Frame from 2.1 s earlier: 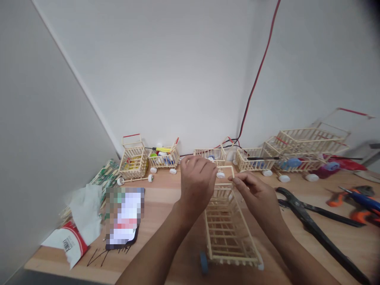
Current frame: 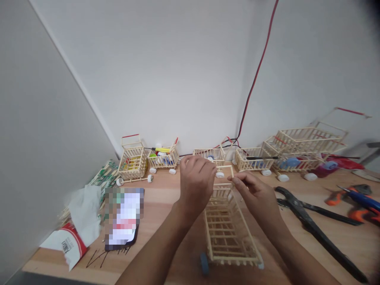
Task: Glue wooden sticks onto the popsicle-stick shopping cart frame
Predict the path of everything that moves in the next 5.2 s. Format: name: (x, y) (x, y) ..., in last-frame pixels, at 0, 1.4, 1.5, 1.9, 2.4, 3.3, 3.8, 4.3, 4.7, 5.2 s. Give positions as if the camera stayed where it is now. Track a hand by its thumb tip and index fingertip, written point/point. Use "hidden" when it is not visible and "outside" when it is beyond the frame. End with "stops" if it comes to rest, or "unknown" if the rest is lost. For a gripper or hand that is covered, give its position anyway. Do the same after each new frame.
left hand: (215, 167)/(216, 170) (217, 167)/(216, 170) (217, 167)/(216, 170) (217, 168)/(216, 170) (216, 167)/(216, 170) (217, 168)/(216, 170) (218, 170)/(219, 165) (194, 153)/(202, 152) (188, 171)/(193, 163) (202, 196)/(202, 186)
right hand: (233, 178)/(231, 184) (233, 178)/(232, 185) (233, 178)/(231, 185) (232, 178)/(232, 185) (234, 178)/(230, 183) (233, 174)/(229, 181) (233, 175)/(230, 182) (234, 175)/(231, 182) (233, 175)/(229, 181) (243, 174)/(233, 180)

